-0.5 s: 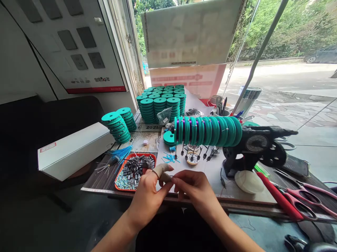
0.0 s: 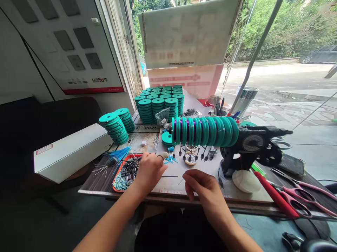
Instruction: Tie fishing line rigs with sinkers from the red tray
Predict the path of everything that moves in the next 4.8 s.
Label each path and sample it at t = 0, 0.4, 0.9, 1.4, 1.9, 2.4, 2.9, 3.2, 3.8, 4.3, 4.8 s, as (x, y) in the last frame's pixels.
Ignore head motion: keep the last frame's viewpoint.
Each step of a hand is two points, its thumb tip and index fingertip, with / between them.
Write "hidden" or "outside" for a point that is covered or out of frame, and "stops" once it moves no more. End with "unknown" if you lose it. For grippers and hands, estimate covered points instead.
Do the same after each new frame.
small blue tube: hidden (186, 219) hidden hidden hidden outside outside outside outside (189, 249) (190, 246)
thin piece of fishing line: (181, 181) (188, 216) hidden hidden hidden hidden hidden hidden hidden hidden hidden
left hand: (164, 163)/(167, 158) (185, 223)/(184, 220) (185, 247)/(184, 249) (184, 249)/outside (184, 251)/outside outside outside outside outside (181, 249)/outside (181, 251)/(181, 246)
right hand: (183, 175)/(183, 179) (190, 213)/(188, 218) (187, 244)/(186, 251) (192, 249)/(188, 249) outside outside outside outside outside (199, 250)/outside (197, 246)/(195, 251)

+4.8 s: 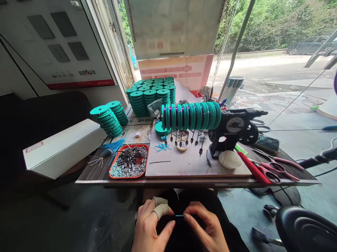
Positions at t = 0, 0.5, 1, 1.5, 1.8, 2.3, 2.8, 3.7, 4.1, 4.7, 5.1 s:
small blue tube: (180, 216) (179, 216) (180, 215) (177, 215) (176, 217) (174, 221) (177, 214) (174, 219) (172, 218) (172, 217) hidden
left hand: (172, 221)/(173, 217) (177, 215)/(175, 218) (178, 214)/(177, 218) (174, 217)/(175, 208) (172, 219)/(176, 215) (176, 211)/(174, 214) (179, 216)/(177, 219) (174, 216)/(172, 213) (171, 215)/(171, 218) stops
right hand: (185, 214)/(184, 220) (183, 215)/(181, 220) (182, 214)/(179, 219) (184, 214)/(183, 219) (180, 215)/(179, 220) (188, 215)/(183, 218) (184, 214)/(184, 224) (180, 218)/(179, 221) (177, 219)/(176, 223) stops

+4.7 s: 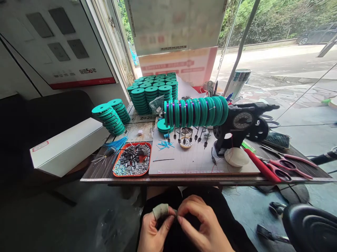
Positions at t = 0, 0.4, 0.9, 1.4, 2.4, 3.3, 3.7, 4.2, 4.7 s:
green lighter: (249, 146) (249, 146) (249, 146) (249, 146) (249, 146) (249, 146) (249, 146) (255, 136) (259, 210)
small blue tube: (176, 216) hidden hidden hidden hidden hidden (223, 196) (232, 197) (242, 207)
right hand: (180, 217)/(181, 223) (180, 217)/(182, 223) (181, 217)/(181, 223) (180, 216)/(181, 222) (181, 217)/(181, 221) (267, 164)/(261, 161) (256, 139)/(254, 143) (263, 139)/(262, 138) (252, 212)/(237, 203)

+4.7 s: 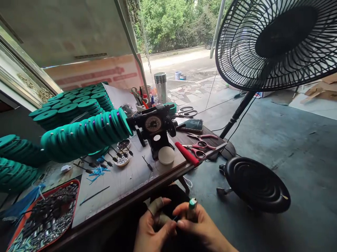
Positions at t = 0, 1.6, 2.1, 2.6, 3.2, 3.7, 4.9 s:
green lighter: (192, 209) (211, 210) (211, 212) (208, 215) (216, 213) (191, 137) (179, 148)
small blue tube: (175, 218) (206, 209) (208, 207) (207, 207) (204, 206) (179, 217) hidden
left hand: (177, 218)/(167, 202) (206, 205)/(203, 211) (210, 205)/(205, 210) (209, 205)/(204, 211) (205, 205)/(201, 208) (179, 219)/(176, 225) outside/(142, 230)
right hand: (179, 223)/(175, 213) (215, 199)/(217, 222) (213, 199)/(212, 219) (212, 203)/(213, 224) (219, 197)/(216, 216) (198, 140)/(194, 139) outside

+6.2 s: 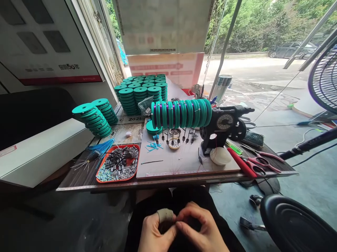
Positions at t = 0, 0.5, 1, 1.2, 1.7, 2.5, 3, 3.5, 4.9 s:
left hand: (184, 222)/(179, 228) (185, 222)/(180, 228) (185, 221)/(180, 224) (186, 221)/(180, 223) (182, 225)/(180, 230) (148, 227)/(146, 227) (147, 223)/(145, 224) (152, 226)/(150, 231) (149, 228)/(150, 226)
right hand: (176, 222)/(176, 225) (182, 219)/(181, 222) (178, 221)/(177, 222) (178, 220)/(178, 223) (178, 222)/(180, 227) (153, 186)/(153, 190) (154, 216)/(156, 226) (153, 223)/(158, 230) (151, 221)/(158, 228)

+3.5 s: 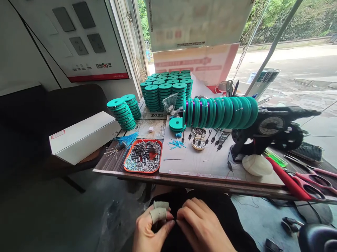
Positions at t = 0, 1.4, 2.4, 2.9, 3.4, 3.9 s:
left hand: (175, 218)/(173, 222) (174, 219)/(173, 217) (171, 215)/(174, 212) (175, 214)/(178, 217) (176, 212)/(176, 216) (179, 212)/(177, 214)
right hand: (180, 216)/(182, 224) (177, 213)/(181, 222) (181, 212)/(180, 216) (184, 215)/(182, 220) (185, 214)/(181, 218) (186, 213)/(182, 217)

